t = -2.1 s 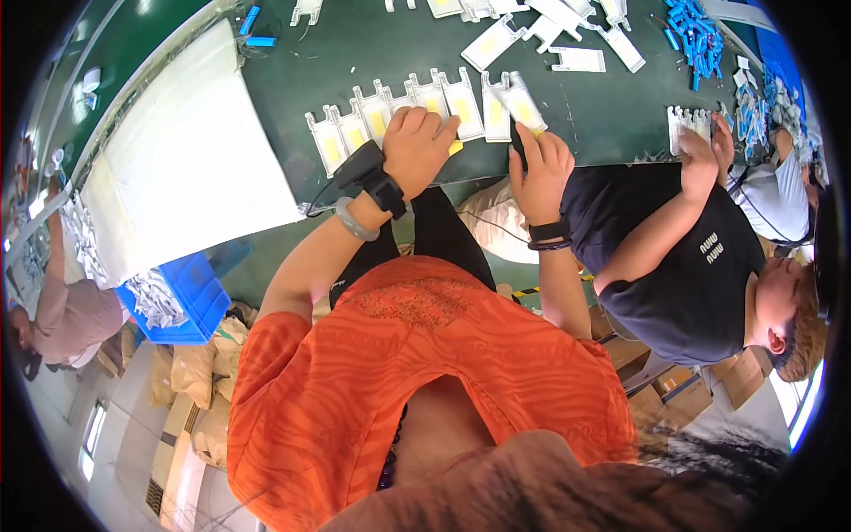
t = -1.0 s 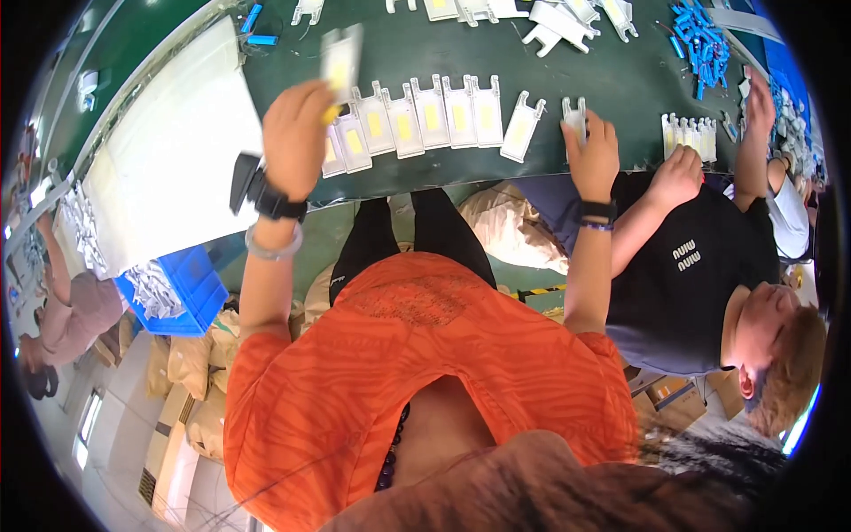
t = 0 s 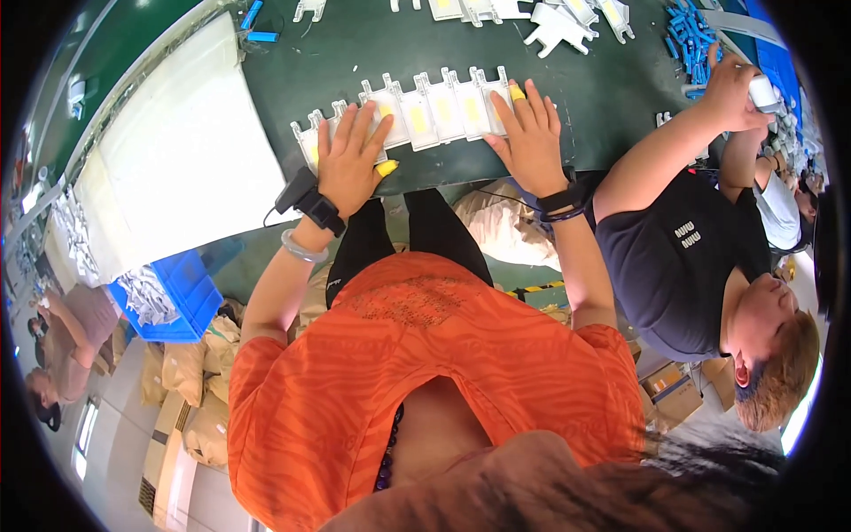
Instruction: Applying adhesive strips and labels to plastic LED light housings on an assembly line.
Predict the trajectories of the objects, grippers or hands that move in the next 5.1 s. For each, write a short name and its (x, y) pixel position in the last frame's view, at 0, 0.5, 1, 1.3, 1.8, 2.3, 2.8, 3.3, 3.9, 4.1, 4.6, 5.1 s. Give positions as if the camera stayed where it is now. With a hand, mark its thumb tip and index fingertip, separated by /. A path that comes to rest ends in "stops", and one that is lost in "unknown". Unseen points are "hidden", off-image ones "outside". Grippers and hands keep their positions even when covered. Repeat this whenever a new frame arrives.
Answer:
wad of yellow film strips: hidden hidden hidden hidden hidden (524, 111) (509, 118) (498, 115) (515, 81) (492, 106) (491, 110) (478, 105)
left hand: (390, 162)/(389, 117) (455, 169)/(490, 130) (469, 168)/(491, 135) (503, 173)/(534, 150) (510, 167)/(526, 153) (497, 178)/(518, 143) (493, 166)/(505, 145) (477, 176)/(496, 143) (466, 176)/(485, 145) (462, 178)/(483, 139) (470, 180)/(487, 146) (463, 177)/(475, 147)
right hand: (489, 133)/(496, 94) (513, 143)/(520, 110) (542, 137)/(551, 111) (547, 154)/(543, 142) (554, 133)/(558, 128) (526, 130)/(528, 124) (519, 139)/(519, 135) (508, 133)/(508, 127) (512, 114)/(510, 107) (503, 123)/(500, 115) (504, 127)/(498, 118) (492, 122)/(489, 115)

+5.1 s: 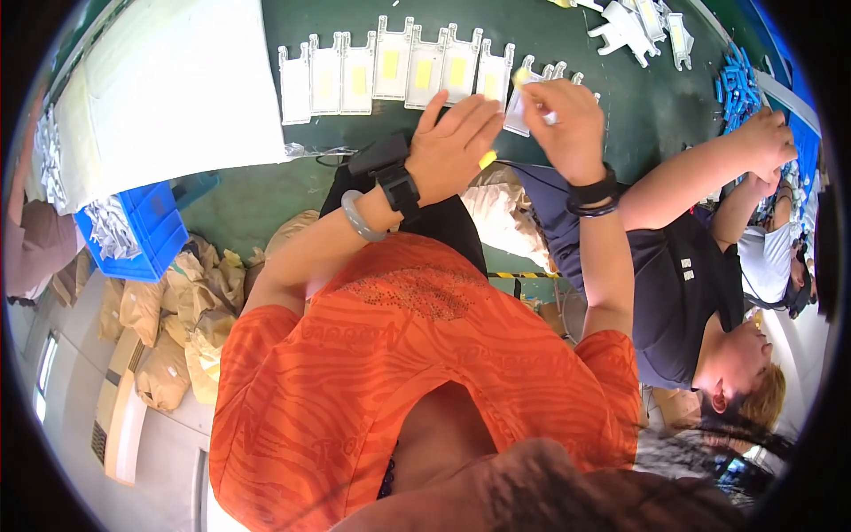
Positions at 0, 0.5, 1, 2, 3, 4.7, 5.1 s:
wad of yellow film strips: (521, 77) (492, 82) (463, 72) (430, 72) (403, 57) (372, 75) (377, 69)
left hand: (479, 151)/(503, 121) (469, 143)/(487, 115) (447, 137)/(461, 101) (420, 134)/(428, 102) (398, 129)/(401, 91) (360, 137)/(373, 101) (361, 137)/(374, 107)
right hand: (531, 100)/(532, 91) (504, 108)/(502, 101) (477, 95)/(476, 89) (445, 97)/(441, 89) (419, 84)/(417, 78) (383, 94)/(382, 88) (394, 95)/(390, 90)

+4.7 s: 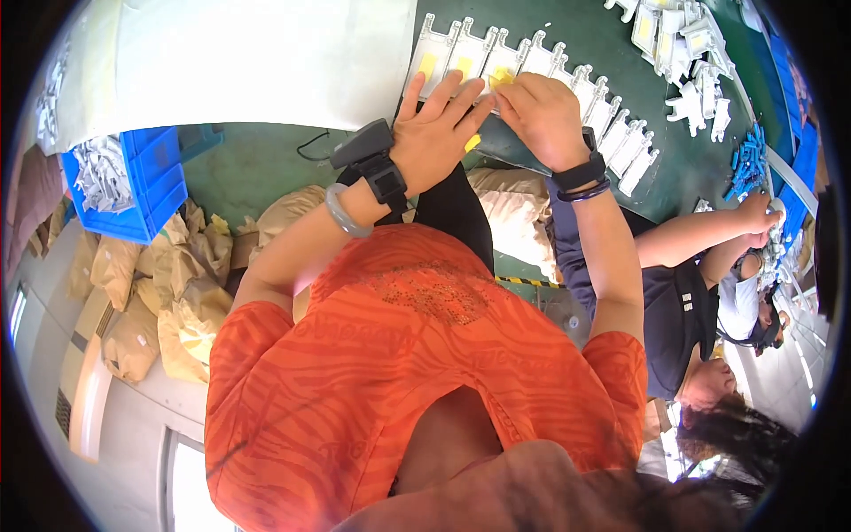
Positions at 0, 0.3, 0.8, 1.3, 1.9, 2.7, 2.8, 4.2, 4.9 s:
wad of yellow film strips: (501, 80) (499, 74) (472, 67) (463, 64) (556, 9) (444, 46) (455, 37) (654, 168) (571, 208)
left hand: (461, 132)/(491, 104) (464, 133)/(489, 109) (440, 130)/(466, 98) (432, 125)/(457, 103) (429, 130)/(460, 100) (406, 127)/(424, 99) (406, 128)/(425, 100) unknown
right hand: (506, 101)/(509, 96) (507, 104)/(507, 98) (485, 87)/(485, 79) (477, 94)/(475, 88) (529, 34)/(537, 27) (457, 59)/(459, 56) (475, 49)/(479, 46) (644, 171)/(647, 172) (575, 215)/(572, 208)

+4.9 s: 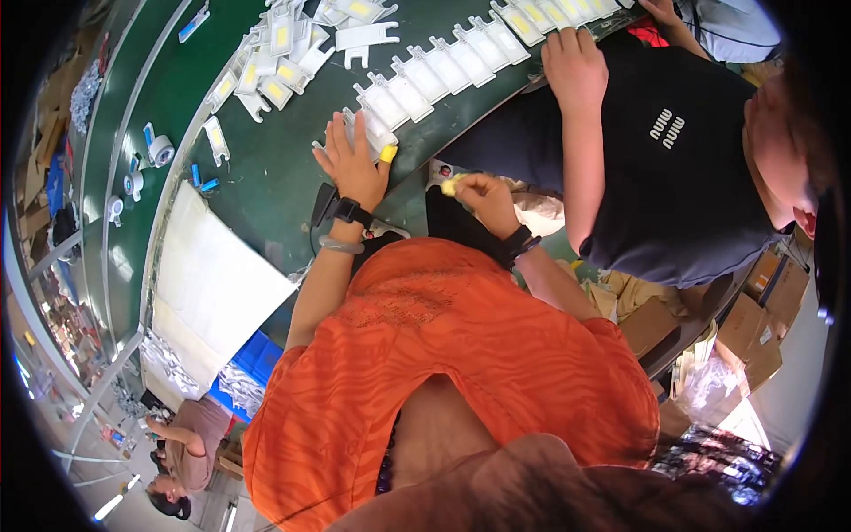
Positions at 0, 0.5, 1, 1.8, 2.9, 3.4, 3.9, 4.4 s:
white mini fan with wired battery handle: (116, 209) (116, 209) (116, 209) (112, 229) (182, 334) (194, 334) (185, 331) (182, 336)
left hand: (386, 155)/(361, 116) (353, 211)/(342, 180) (259, 262)/(248, 250) (130, 238)/(128, 229) (172, 319)/(175, 305) (188, 330)/(184, 316) (177, 332)/(178, 318) (173, 347)/(167, 334)
right hand: (460, 187)/(456, 184) (509, 71)/(510, 61) (503, 82)/(497, 76) (323, 261)/(332, 257) (186, 312)/(192, 309) (194, 318)/(196, 320) (185, 329)/(178, 327) (183, 341)/(177, 340)

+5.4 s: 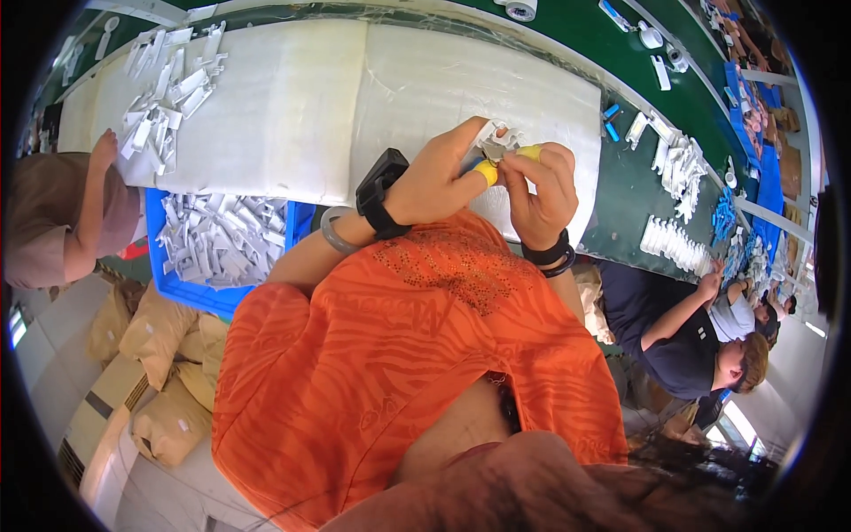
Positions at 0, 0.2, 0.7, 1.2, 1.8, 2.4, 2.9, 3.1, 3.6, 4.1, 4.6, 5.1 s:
white mini fan with wired battery handle: (492, 154) (497, 166) (515, 186) (534, 205) (528, 220) (533, 216) (558, 161) outside outside outside outside outside
left hand: (484, 167)/(502, 136) (489, 172)/(506, 138) (488, 184)/(508, 146) (512, 190)/(514, 160) (507, 196)/(514, 169) (499, 195)/(509, 166) (425, 95)/(417, 88) (365, 27)/(367, 23) outside outside outside outside
right hand: (499, 166)/(508, 158) (501, 170)/(510, 162) (506, 177)/(515, 172) (515, 183)/(524, 178) (514, 193)/(522, 191) (521, 166)/(488, 146) (492, 124)/(533, 63) (449, 40)/outside outside outside outside outside

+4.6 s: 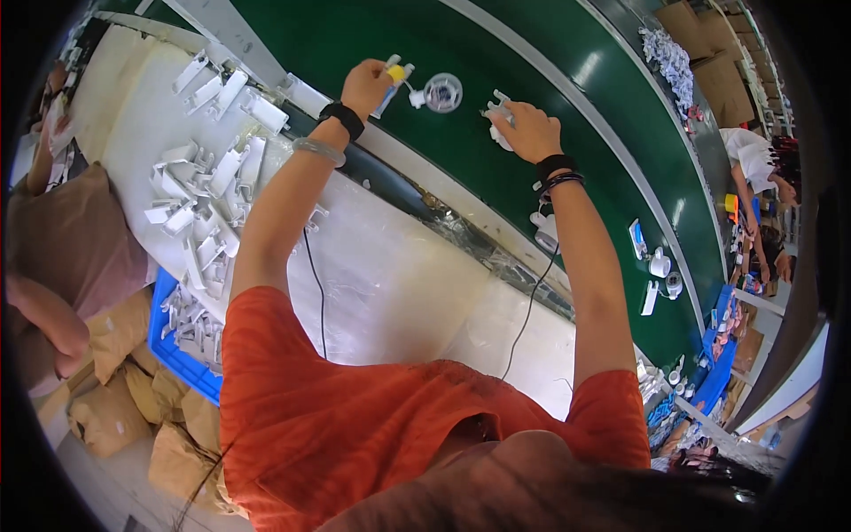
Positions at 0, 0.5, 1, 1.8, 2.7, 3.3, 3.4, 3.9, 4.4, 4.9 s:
white mini fan with wired battery handle: (420, 90) (401, 232) stops
white mini fan with wired battery handle: (504, 122) (490, 184) (487, 335) (513, 371) (515, 392) (511, 384) (518, 380) (511, 351) (508, 348) (501, 334)
left hand: (392, 77)/(388, 71) (447, 191)/(455, 147) (471, 337)/(486, 314) (516, 391)/(535, 377) (514, 434)/(535, 413) (510, 413)/(525, 395) (516, 418)/(528, 400) (483, 368)/(483, 356) (481, 364)/(482, 351) (479, 349)/(477, 340)
right hand: (493, 120)/(508, 102) (523, 180)/(502, 176) (490, 372)/(474, 368) (537, 402)/(547, 407) (527, 414)/(536, 422) (531, 412)/(541, 410) (544, 404)/(554, 386) (522, 387)/(570, 364) (519, 382)/(564, 358) (516, 366)/(557, 338)

